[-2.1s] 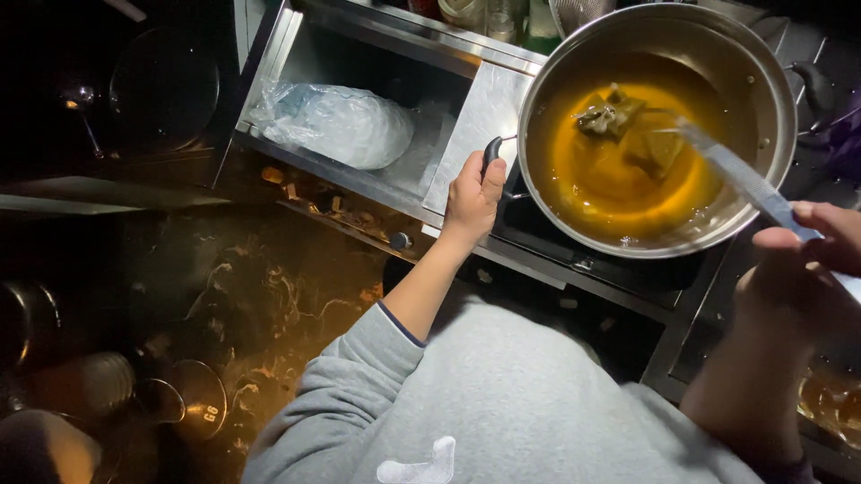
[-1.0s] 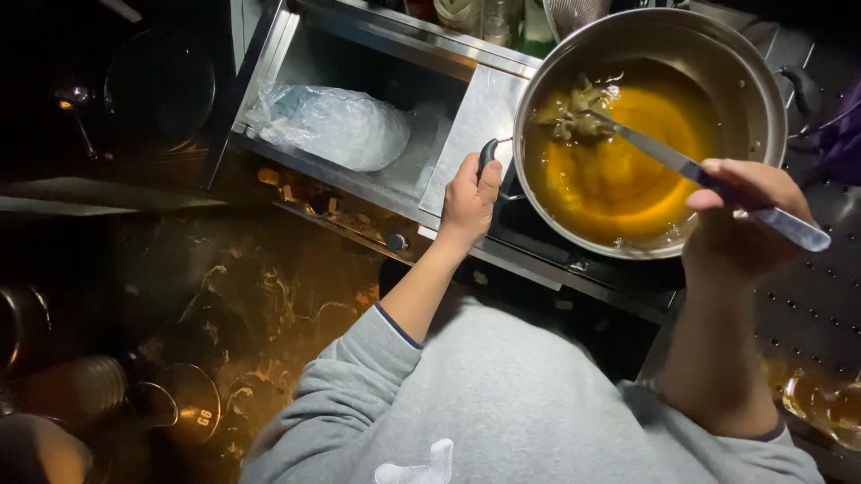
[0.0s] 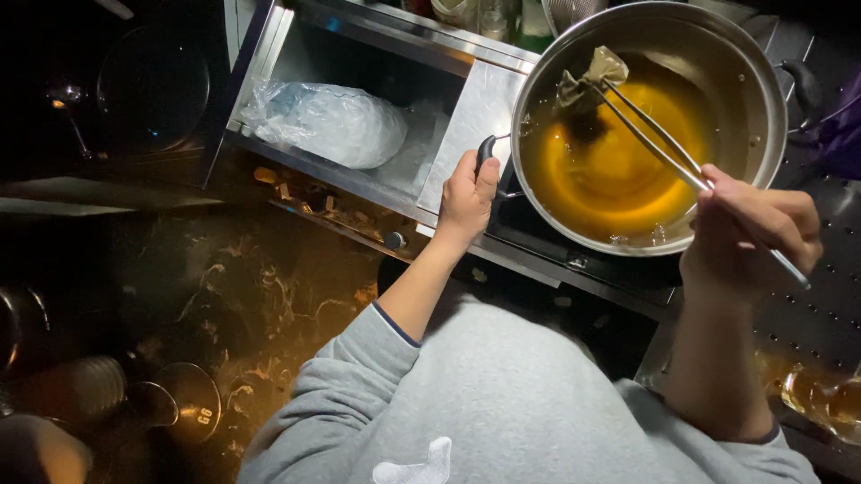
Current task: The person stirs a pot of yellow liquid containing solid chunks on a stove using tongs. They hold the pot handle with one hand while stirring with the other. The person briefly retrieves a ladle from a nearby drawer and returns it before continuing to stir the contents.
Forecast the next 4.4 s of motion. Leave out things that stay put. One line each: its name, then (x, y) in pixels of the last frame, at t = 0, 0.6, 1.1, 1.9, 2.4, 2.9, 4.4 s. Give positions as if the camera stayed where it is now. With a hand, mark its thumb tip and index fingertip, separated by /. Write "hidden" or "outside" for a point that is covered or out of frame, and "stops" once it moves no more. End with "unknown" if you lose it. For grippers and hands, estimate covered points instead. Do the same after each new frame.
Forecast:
long metal tongs: (700, 181) (676, 178) (709, 147) (718, 127) (675, 173) (656, 228) (645, 241)
clump of soaked tea bags: (589, 78) (580, 97) (587, 86) (579, 57) (556, 87) (538, 139) (539, 163)
right hand: (707, 195)/(725, 190) (659, 182)/(666, 176) (721, 145)/(731, 142) (759, 147)/(780, 144) (701, 189)/(708, 189) (691, 243)/(694, 245) (686, 271)/(699, 268)

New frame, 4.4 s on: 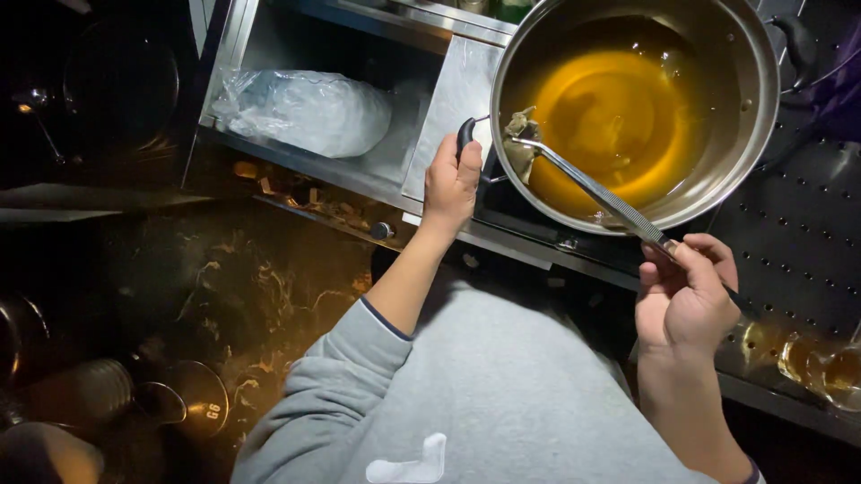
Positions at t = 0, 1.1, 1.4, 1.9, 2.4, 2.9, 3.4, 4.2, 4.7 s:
long metal tongs: (632, 218) (633, 210) (639, 208) (630, 218) (630, 220) (631, 214) (670, 185) (784, 133) (770, 123)
clump of soaked tea bags: (521, 141) (524, 139) (527, 139) (521, 146) (520, 148) (520, 143) (559, 106) (688, 25) (682, 20)
right hand: (675, 247)/(688, 243) (678, 244)/(701, 241) (686, 246)/(710, 240) (682, 253)/(694, 247) (681, 254)/(691, 248) (680, 248)/(698, 241) (724, 237)/(751, 232) (814, 185)/(839, 181) (792, 186)/(801, 194)

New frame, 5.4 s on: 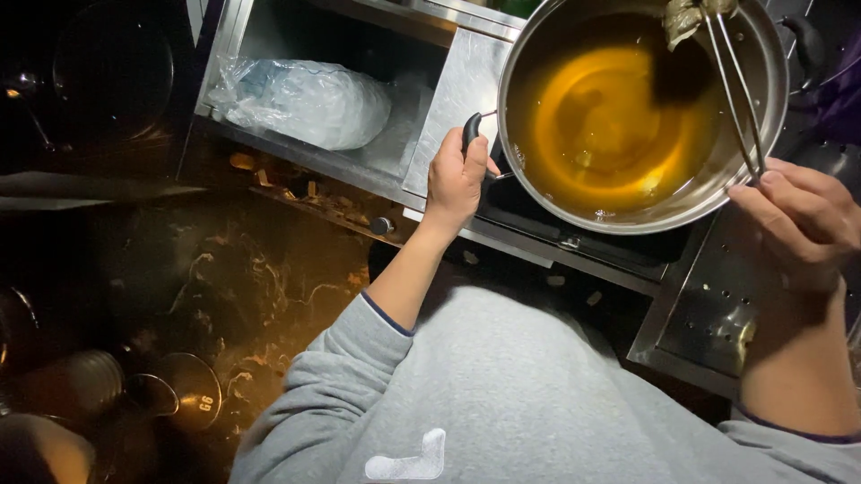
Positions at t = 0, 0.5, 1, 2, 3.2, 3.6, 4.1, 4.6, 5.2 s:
long metal tongs: (747, 134) (752, 135) (773, 128) (784, 147) (761, 197) (680, 176) (675, 215) (685, 210) (625, 206)
clump of soaked tea bags: (693, 17) (693, 16) (700, 21) (657, 64) (644, 66) (637, 63) (593, 128) (627, 102) (565, 120)
left hand: (481, 138)/(483, 157) (481, 138)/(481, 157) (480, 139)/(481, 157) (481, 138)/(483, 154) (482, 138)/(488, 158) (482, 138)/(485, 157) (482, 137)/(485, 154) (481, 124)/(493, 125) (482, 124)/(492, 126)
right hand: (740, 200)/(735, 189) (740, 192)/(741, 186) (769, 224)/(775, 202) (845, 181)/(831, 169) (760, 212)/(762, 187) (677, 188)/(679, 172) (685, 220)/(684, 218) (676, 229)/(678, 216) (617, 220)/(612, 213)

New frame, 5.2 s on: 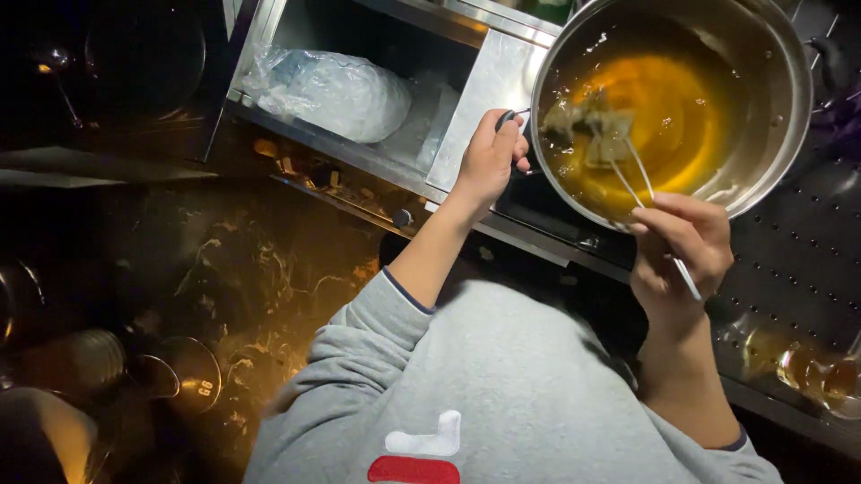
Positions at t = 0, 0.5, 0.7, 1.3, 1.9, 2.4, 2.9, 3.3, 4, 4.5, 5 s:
long metal tongs: (650, 208) (707, 238) (669, 211) (674, 143) stops
clump of soaked tea bags: (592, 124) (606, 139) (603, 127) (603, 127) hidden hidden hidden hidden hidden hidden hidden
metal ice scoop: (54, 62) (54, 62) (54, 62) (54, 62) (54, 62) (54, 62) outside (190, 30) (300, 70) (303, 66) (339, 72)
left hand: (513, 123)/(522, 126) (514, 120)/(519, 119) (512, 121)/(521, 123) (446, 165)/(446, 154) (227, 141)/(227, 137) (90, 133)/(65, 135) (125, 138)/(141, 139) (291, 148)/(302, 164) (296, 95)/(297, 105) (296, 88)/(299, 97) (289, 84)/(296, 95)
right hand: (645, 220)/(640, 213) (728, 254)/(718, 251) (669, 238)/(673, 229) (574, 285)/(572, 303) (317, 136)/(310, 125) (229, 171)/(219, 149) (224, 157)/(220, 139) (259, 100)/(268, 114) (371, 91)/(379, 91) (368, 104)/(368, 91) (389, 106)/(398, 103)

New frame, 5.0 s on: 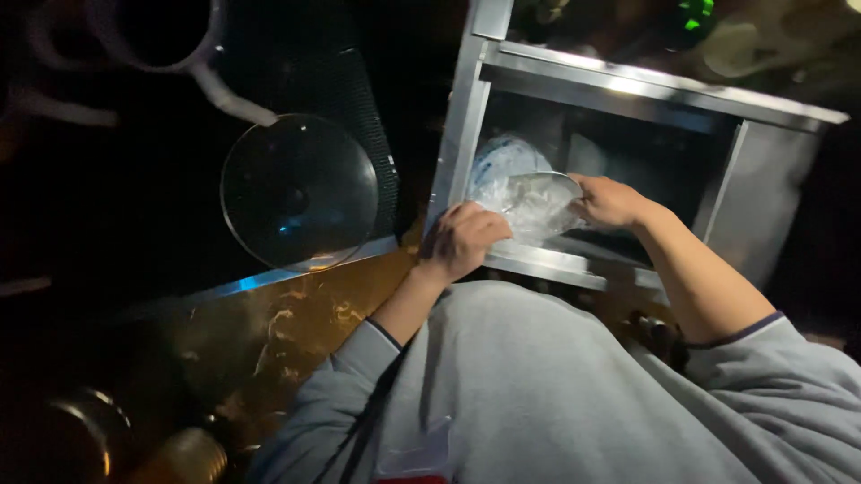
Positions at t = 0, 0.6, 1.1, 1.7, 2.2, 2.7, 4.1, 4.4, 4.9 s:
metal ice scoop: (545, 198) (506, 221) (533, 215) (664, 212) outside outside (491, 111) (498, 122) (575, 221)
left hand: (503, 228)/(509, 237) (493, 237)/(501, 251) (495, 238)/(508, 248) (493, 239)/(520, 235) (645, 269)/(666, 271) (633, 262)/(653, 262) (429, 254)/(432, 250) (442, 242)/(445, 239) (493, 246)/(495, 241)
right hand: (568, 204)/(566, 194) (523, 207)/(537, 211) (555, 211)/(545, 203) (702, 243)/(706, 240) outside outside (453, 185)/(464, 140) (450, 193)/(461, 158) (638, 276)/(618, 219)

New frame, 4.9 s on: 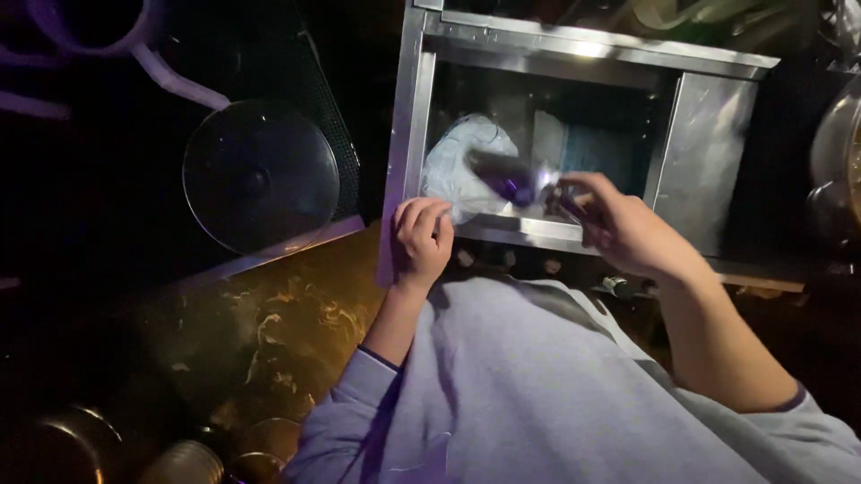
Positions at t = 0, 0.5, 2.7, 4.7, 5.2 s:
metal ice scoop: (518, 179) (499, 189) (551, 217) stops
left hand: (446, 213)/(448, 208) (472, 213)/(477, 204) (810, 191)/(813, 189) (823, 189)/(821, 186) (831, 194)/(828, 195)
right hand: (587, 231)/(563, 176) (537, 228)/(535, 187) outside unknown

